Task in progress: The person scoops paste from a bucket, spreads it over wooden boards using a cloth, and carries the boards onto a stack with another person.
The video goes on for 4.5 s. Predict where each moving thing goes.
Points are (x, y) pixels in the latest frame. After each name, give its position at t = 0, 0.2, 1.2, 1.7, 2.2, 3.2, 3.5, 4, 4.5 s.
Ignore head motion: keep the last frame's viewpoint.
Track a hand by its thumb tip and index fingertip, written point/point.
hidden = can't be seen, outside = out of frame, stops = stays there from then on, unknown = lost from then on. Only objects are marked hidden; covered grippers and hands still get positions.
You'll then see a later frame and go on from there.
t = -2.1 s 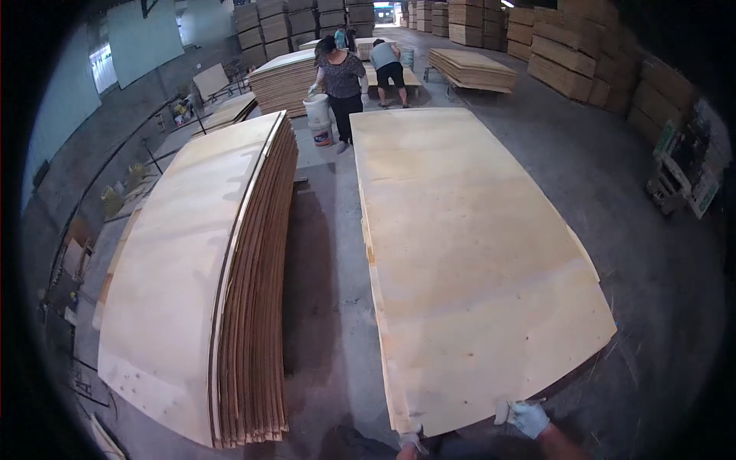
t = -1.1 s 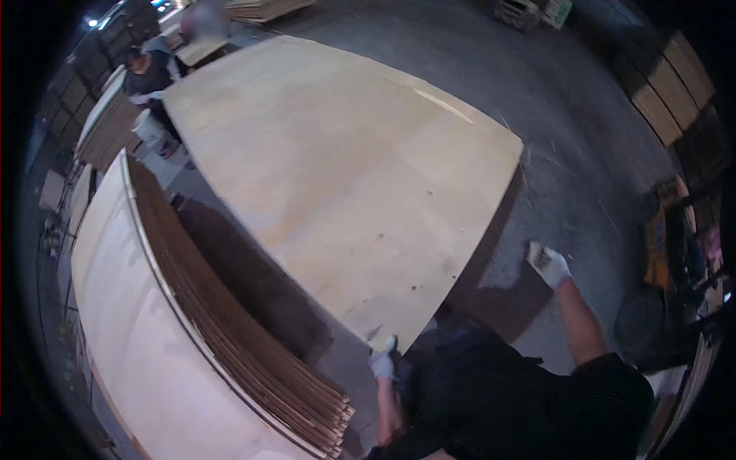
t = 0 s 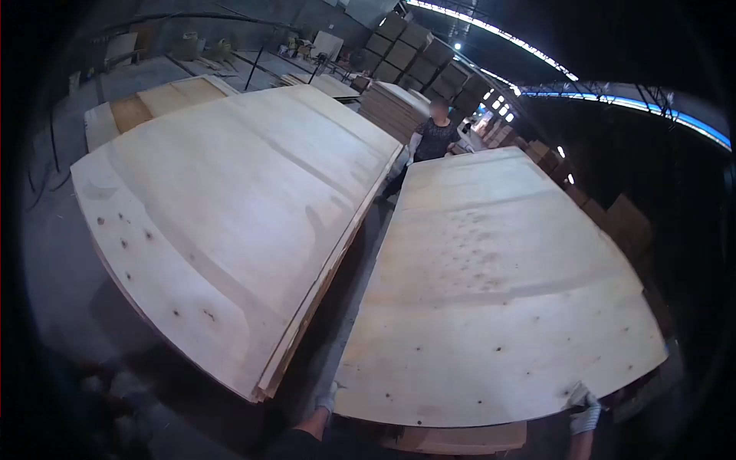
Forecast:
large thin plywood sheet: (489, 270) (543, 238) (310, 200) stops
paste-covered scraper: (577, 396) (645, 360) (441, 413) outside outside outside hidden (316, 346) (137, 136)
left hand: (336, 382)/(334, 385) (347, 383)/(359, 387) (331, 407)/(315, 399) (285, 397)/(283, 378) (283, 397)/(275, 381) (271, 375)/(270, 368) (287, 400)/(283, 389) (152, 309)/(153, 312) (62, 218)/(63, 228)
right hand: (591, 391)/(583, 391) (664, 351)/(658, 352) (457, 413)/(451, 413) outside unknown

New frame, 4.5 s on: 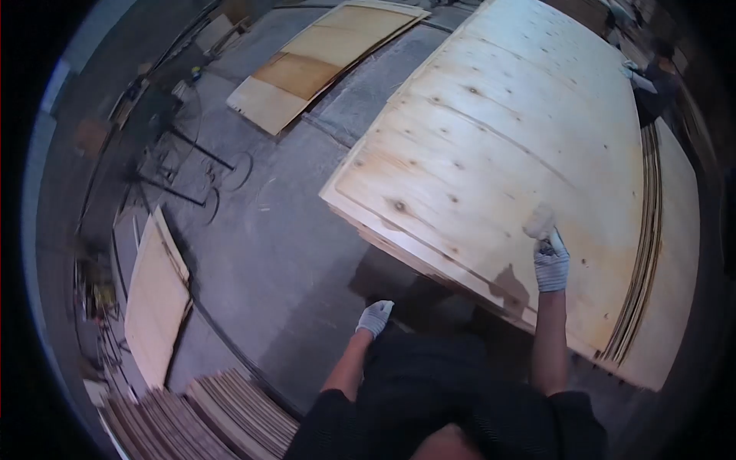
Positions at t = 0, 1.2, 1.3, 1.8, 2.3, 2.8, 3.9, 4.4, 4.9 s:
paste-covered scraper: (541, 224) (363, 171) (376, 163) (398, 154) (446, 146) (519, 191) (423, 118) (448, 61) (488, 97)
left hand: (390, 303)/(388, 305) (355, 96)/(357, 97) (395, 87)/(401, 82) (437, 95)/(444, 83) (477, 96)/(484, 84) (481, 97)/(488, 85) (476, 59)/(486, 55) (477, 56)/(489, 55) (499, 43)/(506, 40)
right hand: (551, 238)/(548, 224) (363, 174)/(371, 173) (372, 165)/(382, 169) (391, 158)/(398, 154) (446, 150)/(453, 153) (519, 193)/(522, 193) (420, 117)/(423, 121) (444, 61)/(448, 64) (483, 94)/(487, 99)

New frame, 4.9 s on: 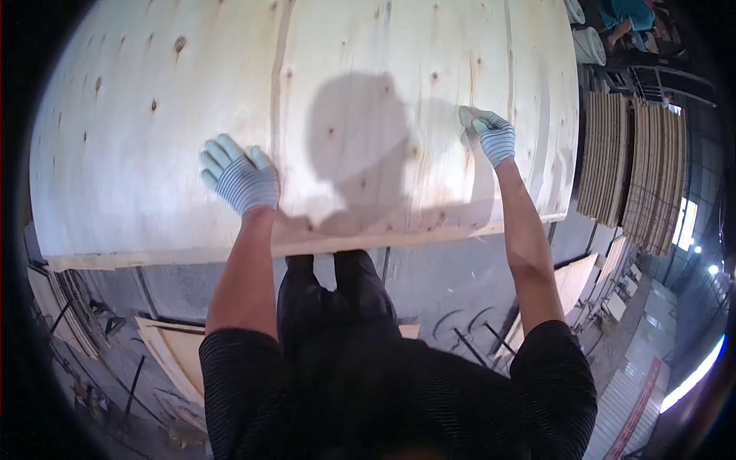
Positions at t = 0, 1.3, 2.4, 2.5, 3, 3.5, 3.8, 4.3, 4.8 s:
paste-covered scraper: (469, 118) (252, 33) (193, 201) (167, 226) (94, 199) (100, 158) (71, 130) hidden (53, 228)
left hand: (251, 149)/(220, 138) (123, 129)/(105, 131) (93, 201)/(81, 191) (93, 201)/(81, 192) (44, 188)/(40, 185) unknown
right hand: (476, 128)/(477, 119) (261, 38)/(260, 33) (196, 213)/(199, 200) (167, 233)/(172, 219) (92, 201)/(96, 187) (99, 151)/(104, 140) (71, 137)/(72, 128) unknown

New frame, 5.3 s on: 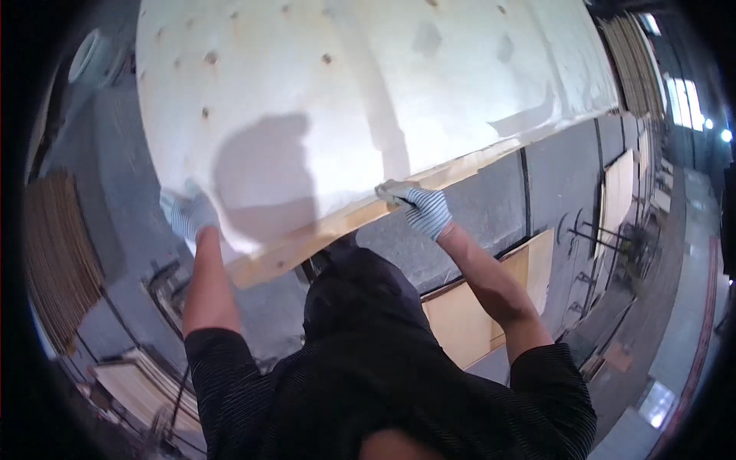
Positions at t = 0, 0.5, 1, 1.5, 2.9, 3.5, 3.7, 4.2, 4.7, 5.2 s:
paste-covered scraper: (391, 193) (490, 121) (301, 239) (258, 183) (130, 68) hidden hidden hidden hidden hidden
left hand: (189, 180)/(164, 190) (191, 177)/(162, 191) (180, 194)/(163, 194) (170, 197)/(160, 195) (89, 116)/(91, 123) (95, 42)/(96, 46) unknown
right hand: (394, 193)/(389, 184) (493, 123)/(493, 116) (306, 243)/(309, 227) (258, 187)/(264, 175) (131, 61)/(143, 56) unknown

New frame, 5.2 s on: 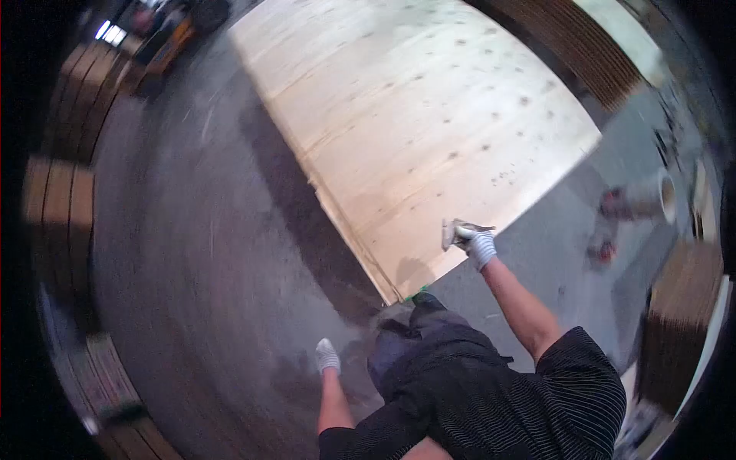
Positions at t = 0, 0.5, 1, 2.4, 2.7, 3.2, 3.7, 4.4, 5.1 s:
paste-covered scraper: (451, 235) (471, 249) (482, 214) (369, 74) (288, 122) (300, 89) (276, 84) (293, 22) (266, 43)
left hand: (327, 342)/(328, 342) (388, 177)/(378, 164) (391, 176)/(380, 162) (298, 82)/(290, 76) (297, 83)/(293, 75) (274, 59)/(272, 53) (270, 49)/(274, 44) (262, 28)/(257, 26) (263, 28)/(258, 25)
right hand: (457, 225)/(452, 221) (479, 248)/(482, 246) (485, 221)/(484, 214) (368, 77)/(369, 75) (287, 127)/(288, 118) (300, 90)/(305, 88) (276, 84)/(280, 82) (291, 21)/(297, 21) (265, 45)/(267, 42)

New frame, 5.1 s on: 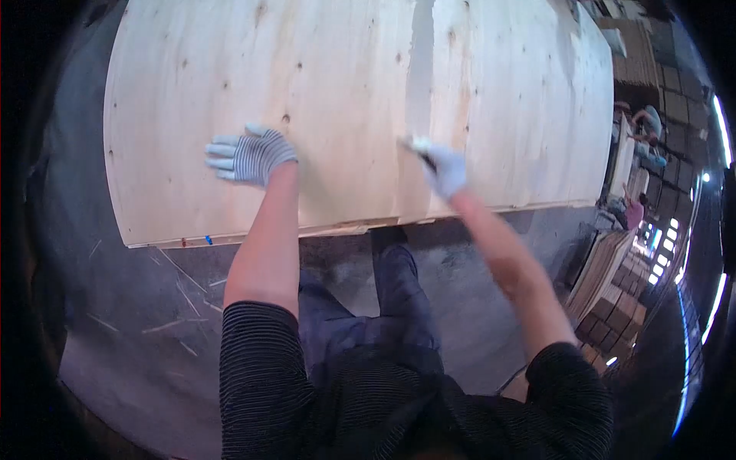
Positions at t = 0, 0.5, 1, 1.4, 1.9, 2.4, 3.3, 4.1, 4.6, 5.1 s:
paste-covered scraper: (412, 146) (268, 213) (253, 97) (208, 180) (111, 134) hidden hidden hidden hidden hidden
left hand: (250, 125)/(215, 138) (115, 181)/(101, 188) (101, 182)/(105, 187) (105, 181)/(108, 187) (112, 181)/(112, 183) unknown
right hand: (421, 154)/(412, 142) (273, 213)/(268, 200) (243, 92)/(258, 76) (207, 182)/(206, 170) (114, 144)/(113, 133) unknown

